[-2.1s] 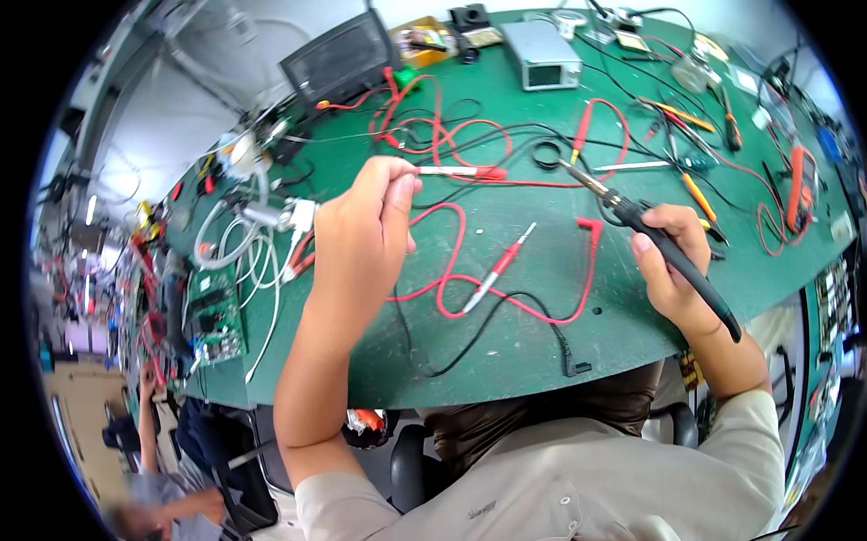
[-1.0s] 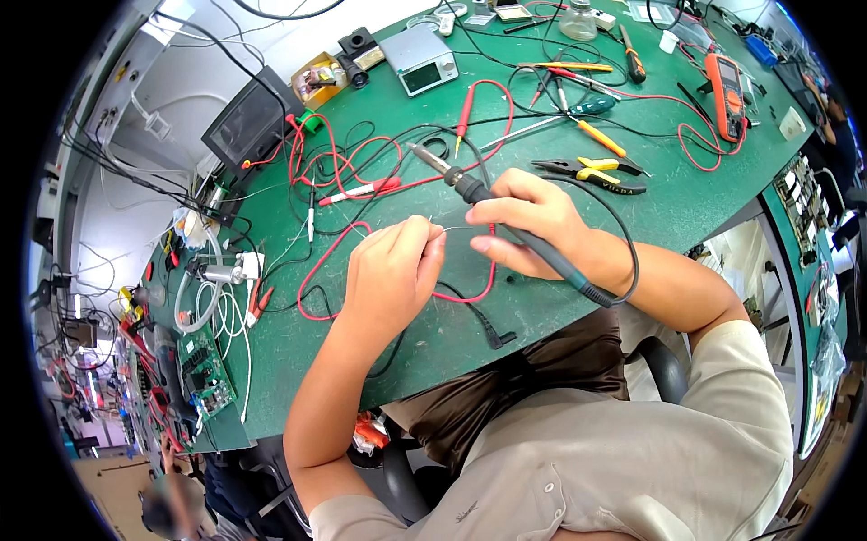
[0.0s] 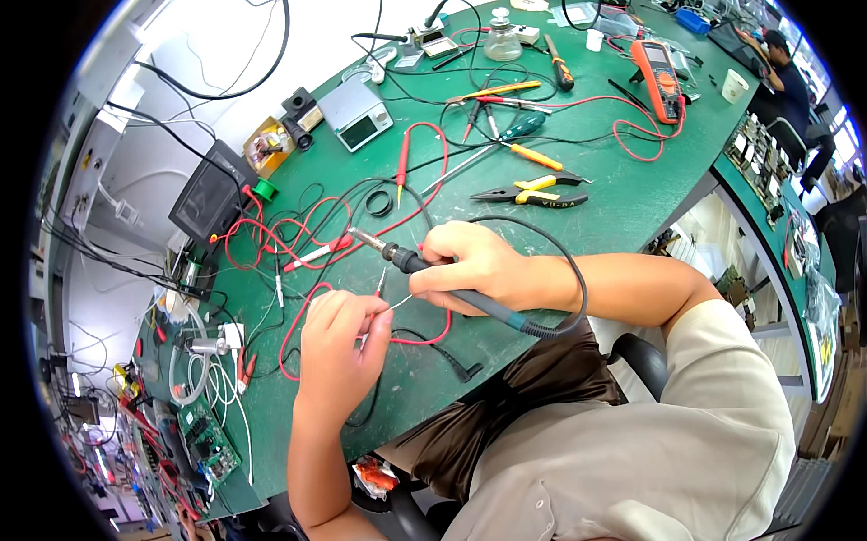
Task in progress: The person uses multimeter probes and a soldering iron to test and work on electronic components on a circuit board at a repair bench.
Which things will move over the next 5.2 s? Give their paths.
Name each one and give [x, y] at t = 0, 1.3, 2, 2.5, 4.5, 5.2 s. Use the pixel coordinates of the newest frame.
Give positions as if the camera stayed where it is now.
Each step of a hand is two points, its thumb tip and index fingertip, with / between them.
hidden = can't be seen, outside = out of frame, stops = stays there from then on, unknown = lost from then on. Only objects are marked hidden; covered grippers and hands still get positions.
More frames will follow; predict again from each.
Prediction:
black soldering iron: [440, 281] [457, 241] [452, 257] [456, 261] [449, 287] [452, 295]
thin silver solder wire: [398, 303] [315, 314] [313, 308] [312, 306] [315, 312] [316, 312]
left hand: [380, 314]/[379, 314] [364, 327]/[360, 324] stops
right hand: [429, 299]/[423, 287] [446, 256]/[438, 240] [450, 269]/[434, 244] [442, 277]/[430, 254] [444, 296]/[428, 280] [446, 301]/[429, 290]

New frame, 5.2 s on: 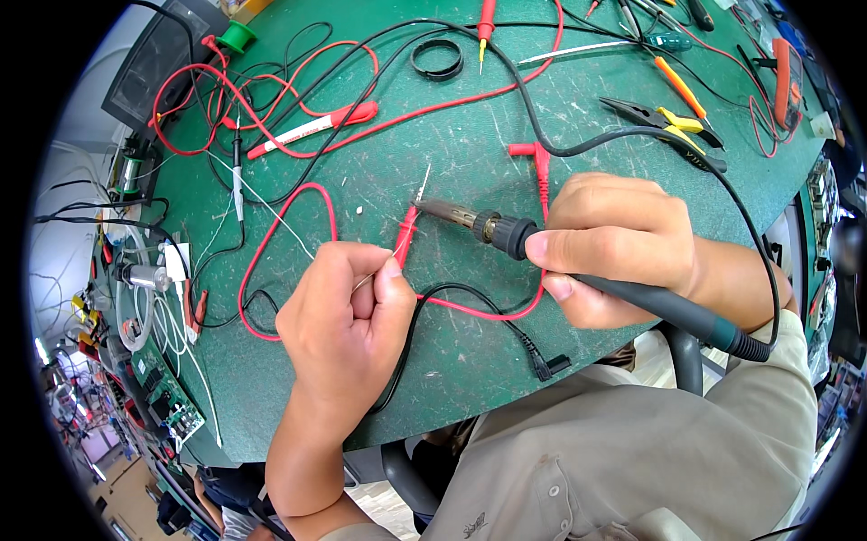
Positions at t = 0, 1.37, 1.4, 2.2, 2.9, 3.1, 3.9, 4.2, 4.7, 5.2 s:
black soldering iron: [576, 265] [579, 260] [580, 260] [584, 250] [584, 242] [586, 241] [586, 241] [586, 241] [584, 245] [581, 246]
thin silver solder wire: [299, 243] [304, 241] [304, 241] [287, 225] [296, 237] stops
left hand: [386, 266]/[379, 269] [390, 268]/[385, 268] [389, 268]/[384, 267] [366, 260]/[360, 265] [384, 256]/[375, 259] stops
right hand: [555, 266]/[542, 248] [565, 263]/[551, 244] [564, 262]/[551, 244] [569, 255]/[555, 228] [563, 251]/[548, 221] [561, 252]/[547, 222] [558, 251]/[545, 222] stops

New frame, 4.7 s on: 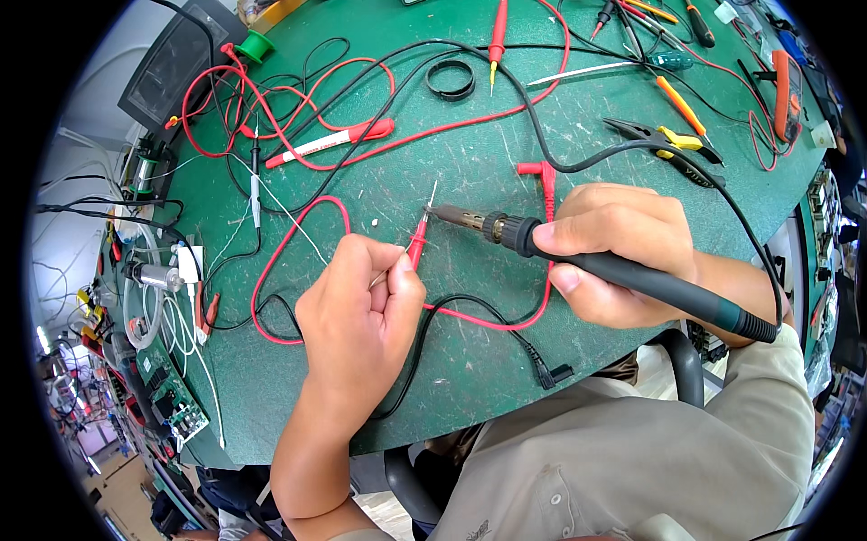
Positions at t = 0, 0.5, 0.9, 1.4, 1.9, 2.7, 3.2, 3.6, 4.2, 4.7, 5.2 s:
black soldering iron: [585, 258] [583, 260] [583, 261] [583, 261] [594, 252] [605, 245] [605, 244] [596, 251] [587, 258] [583, 262] [581, 263]
thin silver solder wire: [314, 248] [314, 247] [313, 248] [314, 248] [311, 249] [286, 231] [289, 244] [300, 263] [303, 257] stops
left hand: [401, 262]/[393, 268] [400, 264]/[394, 268] [400, 262]/[395, 267] [405, 261]/[398, 260] [405, 262]/[396, 264] [360, 270]/[354, 259] [370, 273]/[366, 263] [394, 280]/[382, 271] [399, 268]/[391, 271] stops
right hand: [556, 268]/[546, 240] [558, 269]/[544, 238] [557, 268]/[542, 240] [559, 268]/[544, 238] [567, 265]/[558, 232] [575, 256]/[568, 221] [575, 258]/[567, 224] [568, 265]/[558, 233] [560, 269]/[546, 238] [554, 270]/[543, 243] [553, 271]/[540, 246]

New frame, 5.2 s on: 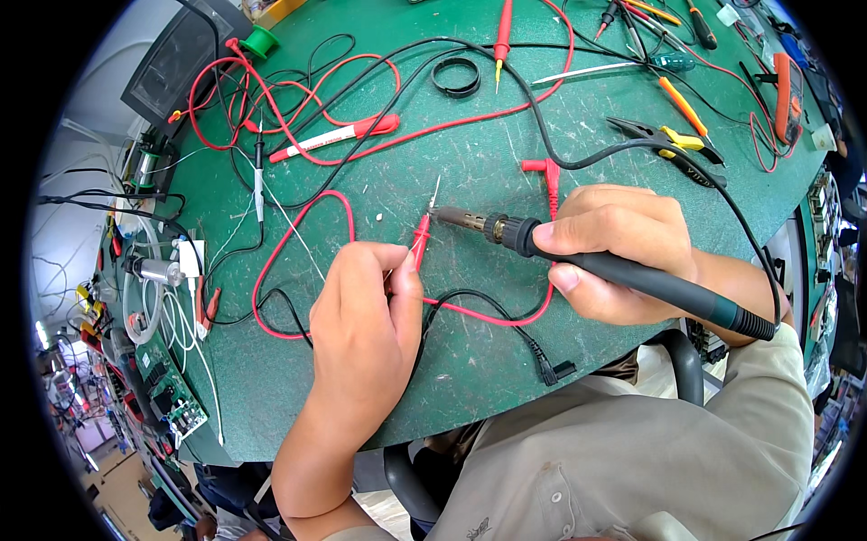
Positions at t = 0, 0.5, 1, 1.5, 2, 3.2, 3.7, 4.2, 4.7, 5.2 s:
black soldering iron: [585, 258] [590, 257] [599, 246] [606, 243] [605, 244] [603, 243] [617, 233] [625, 233] [592, 258] [605, 242]
red multimeter probe with gray grip and lead: [421, 242] [421, 242] [421, 242] [421, 242] [418, 246] [402, 237] [406, 246] stops
left hand: [403, 259]/[396, 261] [406, 253]/[397, 256] [397, 264]/[391, 256] [384, 275]/[389, 253] [416, 277]/[399, 233] [407, 283]/[399, 258] [397, 281]/[392, 257] [394, 277]/[393, 254] [401, 274]/[400, 253] [394, 272]/[393, 249]
right hand: [558, 267]/[545, 241] [564, 268]/[551, 235] [568, 262]/[559, 225] [575, 259]/[569, 221] [576, 258]/[569, 220] [574, 257]/[568, 220] [593, 248]/[585, 203] [600, 248]/[592, 202] [563, 268]/[552, 238] [577, 255]/[569, 221]

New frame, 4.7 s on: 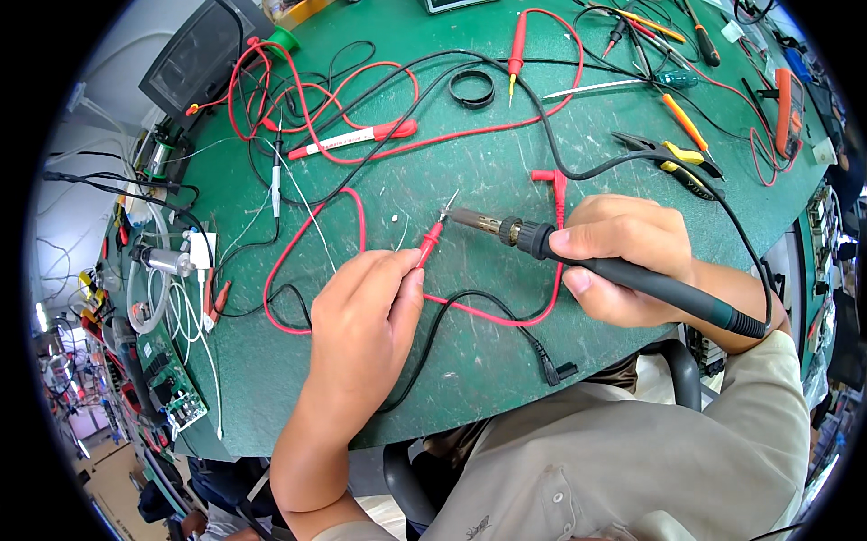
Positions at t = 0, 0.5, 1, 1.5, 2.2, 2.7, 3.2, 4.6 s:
black soldering iron: [596, 262] [609, 247] [650, 203] [638, 200] [637, 201] [638, 202] [652, 189] [372, 365]
red multimeter probe with gray grip and lead: [428, 248] [425, 246] [366, 218] [353, 226] [354, 231] [356, 234] [409, 225] [459, 190]
left hand: [413, 274]/[414, 254] [407, 272]/[407, 250] [369, 255]/[355, 209] [364, 259]/[355, 213] [380, 258]/[356, 226] [390, 257]/[357, 230] [394, 259]/[392, 230] [444, 220]/[431, 195]
right hand: [569, 272]/[560, 242] [582, 260]/[576, 226] [639, 220]/[635, 173] [632, 215]/[625, 173] [630, 216]/[623, 172] [623, 214]/[622, 176] [639, 206]/[636, 160] [404, 387]/[377, 407]

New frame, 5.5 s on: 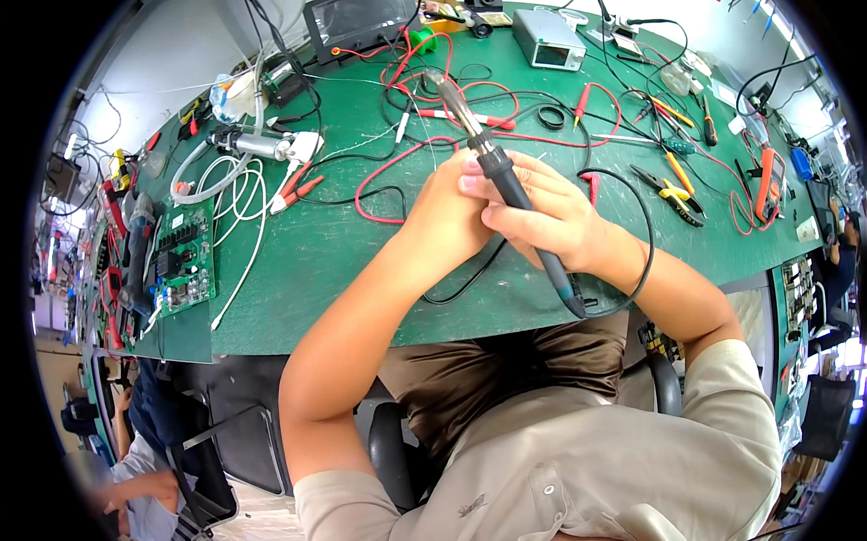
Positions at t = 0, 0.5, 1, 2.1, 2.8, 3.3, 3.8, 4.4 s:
black soldering iron: [512, 192] [525, 179] [523, 182] [523, 183] [525, 182] [521, 179] [479, 197] [468, 191]
left hand: [509, 198]/[506, 182] [508, 194]/[513, 184] [494, 198]/[506, 182] [492, 199]/[498, 186] [499, 201]/[504, 189] [494, 206]/[500, 194] [493, 217]/[491, 186] [504, 216]/[502, 193]
right hand: [501, 226]/[489, 212] [482, 213]/[494, 189] [472, 234]/[487, 189] [489, 221]/[488, 188] [496, 209]/[489, 180] [495, 216]/[493, 191] [452, 258]/[468, 194] [455, 229]/[461, 206]

